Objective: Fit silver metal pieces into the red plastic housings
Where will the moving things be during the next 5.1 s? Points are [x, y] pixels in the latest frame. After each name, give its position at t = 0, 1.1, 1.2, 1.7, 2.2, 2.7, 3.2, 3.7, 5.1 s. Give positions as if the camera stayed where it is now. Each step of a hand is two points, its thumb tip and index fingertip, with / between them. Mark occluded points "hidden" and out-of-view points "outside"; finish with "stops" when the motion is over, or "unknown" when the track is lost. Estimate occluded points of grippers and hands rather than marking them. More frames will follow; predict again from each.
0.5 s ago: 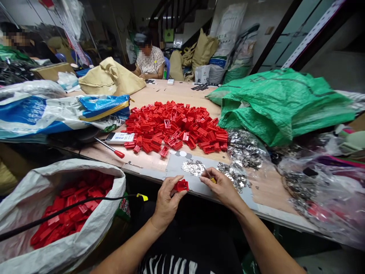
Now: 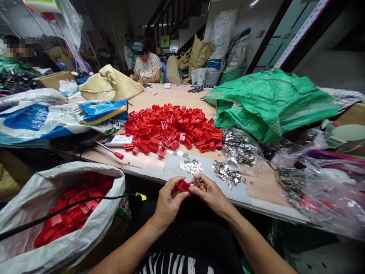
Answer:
red plastic housing: [183, 186] [182, 179] [182, 178] [182, 180] [182, 179] [182, 180] [185, 187] [180, 192] hidden
thin metal tool with yellow grip: [200, 185] [192, 186] [192, 186] [191, 185] [191, 185] [192, 183] [195, 187] [191, 192] hidden
left hand: [187, 192]/[185, 178] [186, 184]/[189, 172] [186, 183]/[189, 172] [188, 184]/[189, 173] [188, 184]/[189, 173] [188, 185]/[187, 176] [181, 179]/[181, 182] [177, 184]/[181, 185] [155, 182]/[166, 183]
right hand: [190, 185]/[192, 184] [194, 185]/[190, 185] [195, 185]/[190, 185] [193, 184]/[189, 185] [193, 185]/[189, 186] [193, 185]/[189, 183] [193, 192]/[186, 180] [190, 194]/[180, 187] [158, 163]/[155, 157]

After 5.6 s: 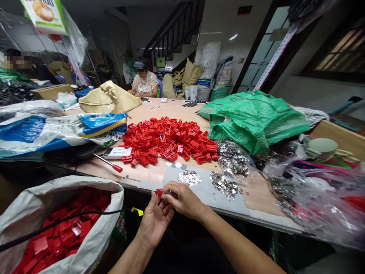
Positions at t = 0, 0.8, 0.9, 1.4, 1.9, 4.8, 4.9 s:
red plastic housing: [160, 194] [183, 210] [183, 209] [184, 208] [183, 203] [220, 265] [219, 263]
thin metal tool with yellow grip: [170, 193] hidden hidden hidden [215, 190] outside outside
left hand: [156, 192]/[164, 193] [184, 205]/[182, 200] [185, 205]/[181, 200] [188, 208]/[182, 200] [191, 207]/[183, 195] outside/[221, 251] outside/[222, 253]
right hand: [164, 196]/[162, 199] [216, 185]/[217, 186] [217, 184]/[217, 185] [214, 188]/[212, 189] [210, 190]/[209, 192] outside/[237, 270] outside/[239, 273]

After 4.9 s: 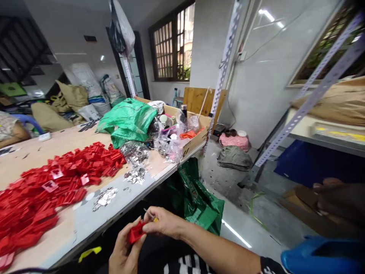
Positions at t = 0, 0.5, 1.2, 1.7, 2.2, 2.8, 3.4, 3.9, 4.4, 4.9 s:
red plastic housing: [136, 232] [139, 239] [140, 236] [142, 236] [138, 230] [108, 222] [109, 223] [104, 217] [90, 214] [88, 218]
thin metal tool with yellow grip: [153, 217] [153, 223] [153, 225] [155, 225] [149, 215] [122, 205] [120, 206] [118, 205] [120, 191] [110, 197]
flat silver metal piece: hidden hidden [146, 223] [149, 223] [132, 216] [113, 208] hidden hidden hidden hidden
left hand: [143, 234]/[136, 223] [145, 242]/[140, 229] [147, 242]/[141, 226] [149, 241]/[143, 226] [142, 235]/[140, 220] [114, 220]/[108, 212] [117, 222]/[109, 212] [108, 219]/[100, 213] [97, 211]/[92, 206] [95, 215]/[91, 210]
right hand: [142, 232]/[147, 223] [144, 238]/[148, 229] [146, 239]/[150, 230] [147, 238]/[151, 231] [139, 229]/[146, 224] [111, 213]/[118, 216] [112, 215]/[114, 214] [113, 210]/[113, 212] [116, 194]/[117, 196] [110, 198]/[108, 200]

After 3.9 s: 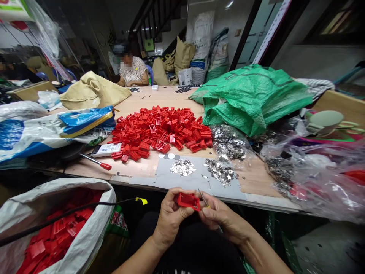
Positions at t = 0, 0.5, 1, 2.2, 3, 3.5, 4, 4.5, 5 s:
red plastic housing: [188, 201] [173, 181] [170, 182] [169, 182] [173, 179] [176, 180] stops
thin metal tool with yellow grip: [206, 203] [204, 182] [187, 174] hidden [185, 181] [191, 181] [189, 182] [184, 184] [183, 186]
left hand: [192, 208]/[185, 193] [180, 185]/[177, 175] [176, 185]/[173, 176] [175, 185]/[171, 177] [174, 179]/[171, 167] [177, 180]/[175, 169] [179, 185]/[177, 174] [180, 185]/[180, 172] [180, 184]/[181, 174]
right hand: [203, 207]/[193, 200] [201, 183]/[197, 182] [187, 176]/[184, 175] [185, 174]/[184, 175] [185, 182]/[179, 183] [185, 185]/[183, 183] [190, 183]/[183, 178] [187, 184]/[182, 184] [186, 184]/[182, 186]

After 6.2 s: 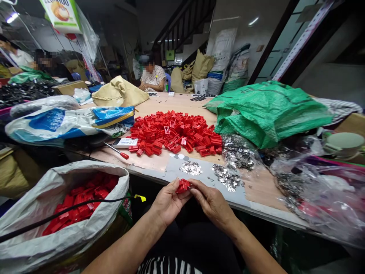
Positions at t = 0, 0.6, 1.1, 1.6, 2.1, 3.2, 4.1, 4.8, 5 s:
red plastic housing: [183, 186] [158, 171] hidden hidden hidden hidden hidden hidden hidden
red plastic housing: [176, 149] [176, 149] [175, 152] [173, 156] [178, 187] [190, 189] [187, 190] [188, 195] [189, 195]
thin metal tool with yellow grip: [193, 186] hidden hidden hidden [188, 190] [208, 182] [208, 188] [202, 195] [202, 196]
flat silver metal piece: hidden hidden hidden hidden hidden [200, 187] [195, 191] [195, 193] hidden
left hand: [179, 178]/[183, 180] [159, 178]/[171, 176] [158, 185]/[170, 187] [165, 182]/[169, 180] [182, 187]/[181, 183] [194, 193]/[191, 183] [191, 196]/[189, 185] [192, 202]/[191, 187] [191, 201]/[191, 187]
right hand: [192, 189]/[185, 182] [161, 174]/[161, 173] [167, 157]/[164, 148] [175, 159]/[174, 158] [184, 193]/[177, 190] [200, 182]/[198, 182] [198, 189]/[198, 189] [199, 195]/[198, 198] [200, 196]/[199, 198]

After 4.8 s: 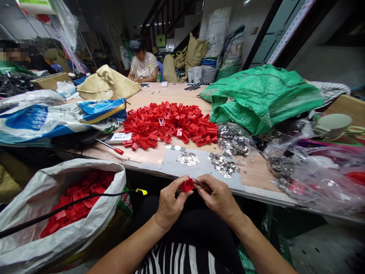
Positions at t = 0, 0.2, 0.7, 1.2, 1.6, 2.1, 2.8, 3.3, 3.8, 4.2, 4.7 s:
red plastic housing: [186, 185] [187, 185] [186, 185] [185, 185] [186, 185] [189, 191] [193, 195] [186, 180] [180, 171] stops
thin metal tool with yellow grip: [200, 184] [200, 185] [199, 186] [198, 186] [206, 183] [203, 186] [206, 191] [209, 178] [204, 164] [201, 159] [203, 160]
left hand: [190, 191]/[189, 177] [189, 191]/[188, 177] [189, 191]/[188, 178] [189, 191]/[188, 178] [189, 189]/[186, 178] [193, 196]/[193, 183] [194, 200]/[197, 189] [185, 183]/[182, 175] [181, 173]/[178, 165] [178, 169]/[176, 161] [180, 170]/[178, 160]
right hand: [197, 184]/[196, 187] [198, 185]/[197, 187] [200, 188]/[194, 189] [197, 188]/[193, 190] [199, 184]/[199, 187] [193, 188]/[199, 188] [199, 194]/[199, 191] [203, 178]/[201, 178] [204, 165]/[202, 164] stops

